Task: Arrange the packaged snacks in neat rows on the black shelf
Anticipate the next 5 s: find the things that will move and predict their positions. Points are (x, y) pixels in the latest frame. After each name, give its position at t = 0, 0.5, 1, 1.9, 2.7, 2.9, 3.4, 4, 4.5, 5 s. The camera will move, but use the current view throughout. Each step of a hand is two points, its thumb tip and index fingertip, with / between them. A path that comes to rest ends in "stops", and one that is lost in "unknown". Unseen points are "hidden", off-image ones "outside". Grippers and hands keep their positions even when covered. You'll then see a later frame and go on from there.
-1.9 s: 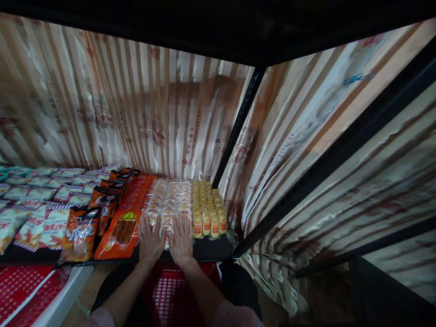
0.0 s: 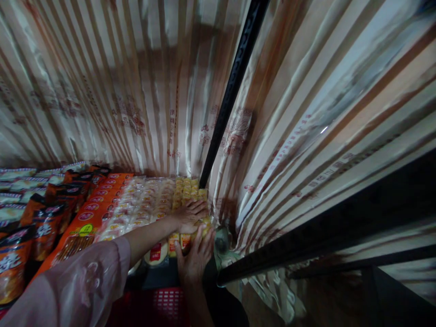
left hand: (205, 226)/(209, 214) (204, 218)/(209, 206) (206, 217)/(211, 205) (202, 210)/(205, 198) (200, 204)/(203, 194) (195, 205)/(196, 194) (197, 202)/(198, 191) (194, 195)/(194, 184) (201, 202)/(202, 190) (207, 210)/(209, 197)

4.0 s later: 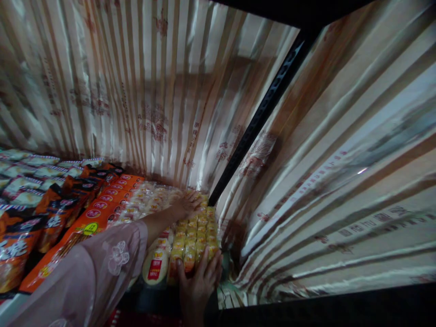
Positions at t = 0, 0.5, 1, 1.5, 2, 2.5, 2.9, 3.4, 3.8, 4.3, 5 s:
left hand: (201, 211)/(202, 199) (208, 221)/(210, 208) (213, 231)/(216, 217) (210, 233)/(212, 217) (212, 239)/(216, 225) (207, 240)/(213, 227) (198, 241)/(204, 227) (202, 250)/(208, 233) (209, 262)/(214, 244) (213, 270)/(217, 251) (205, 261)/(209, 241)
right hand: (180, 261)/(209, 248) (180, 259)/(208, 247) (180, 260)/(208, 248) (180, 260)/(209, 247) (180, 260)/(210, 248) (180, 260)/(214, 251) (179, 260)/(213, 251) (179, 262)/(211, 250) (188, 272)/(217, 263) (188, 283)/(215, 271) (185, 283)/(211, 268)

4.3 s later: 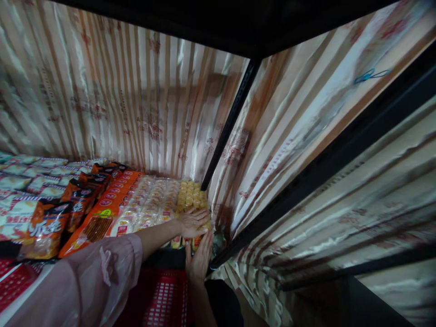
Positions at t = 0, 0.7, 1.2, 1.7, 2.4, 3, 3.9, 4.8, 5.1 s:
left hand: (206, 230)/(209, 220) (201, 225)/(204, 213) (184, 248)/(193, 234) (177, 264)/(185, 255) (171, 261)/(184, 250) (165, 253)/(177, 235) (205, 228)/(209, 218) (192, 217)/(192, 205) (197, 219)/(200, 208)
right hand: (189, 242)/(208, 232) (187, 242)/(206, 232) (192, 247)/(199, 235) (191, 252)/(191, 242) (192, 245)/(202, 232) (177, 236)/(198, 223) (177, 235)/(201, 226) stops

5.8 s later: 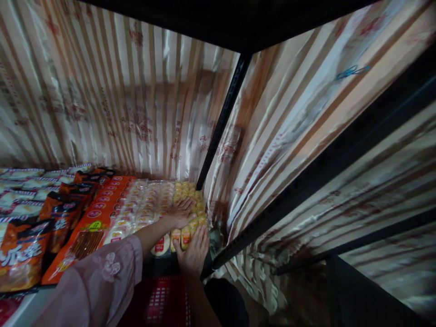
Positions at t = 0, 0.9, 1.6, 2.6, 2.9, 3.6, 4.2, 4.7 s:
left hand: (196, 214)/(196, 203) (199, 209)/(202, 200) (193, 221)/(196, 208) (176, 256)/(183, 239) (174, 273)/(186, 259) (168, 274)/(178, 259) (163, 278)/(172, 262) (164, 281)/(172, 264)
right hand: (176, 239)/(200, 226) (176, 241)/(200, 228) (176, 239)/(200, 226) (186, 247)/(202, 235) (188, 258)/(198, 243) (186, 260)/(192, 244) (183, 264)/(185, 246) (187, 266)/(189, 247)

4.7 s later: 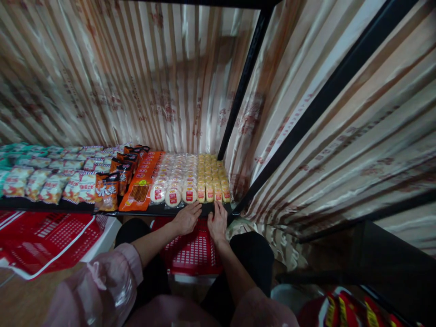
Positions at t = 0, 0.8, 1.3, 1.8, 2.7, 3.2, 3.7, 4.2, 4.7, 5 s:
left hand: (197, 220)/(202, 212) (197, 218)/(200, 207) (173, 206)/(176, 193) (175, 207)/(180, 194) (200, 217)/(204, 208) (213, 217)/(219, 207) (215, 217)/(220, 207) (205, 213)/(207, 200) (204, 214)/(207, 202) (190, 208)/(193, 194)
right hand: (213, 213)/(215, 201) (210, 213)/(213, 201) (182, 200)/(182, 189) (194, 199)/(201, 188) (212, 203)/(220, 195) (220, 204)/(226, 196) (221, 205)/(225, 195) (218, 207)/(220, 197) stops

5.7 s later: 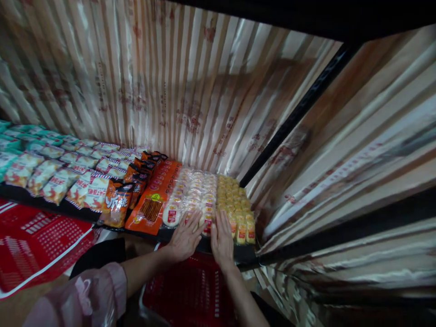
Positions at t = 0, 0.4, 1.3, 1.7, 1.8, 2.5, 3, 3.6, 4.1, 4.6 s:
left hand: (200, 238)/(207, 223) (197, 218)/(198, 205) (197, 218)/(196, 204) (198, 217)/(198, 206) (197, 217)/(198, 206) (198, 220)/(201, 208) (208, 226)/(210, 213) (224, 241)/(228, 226) stops

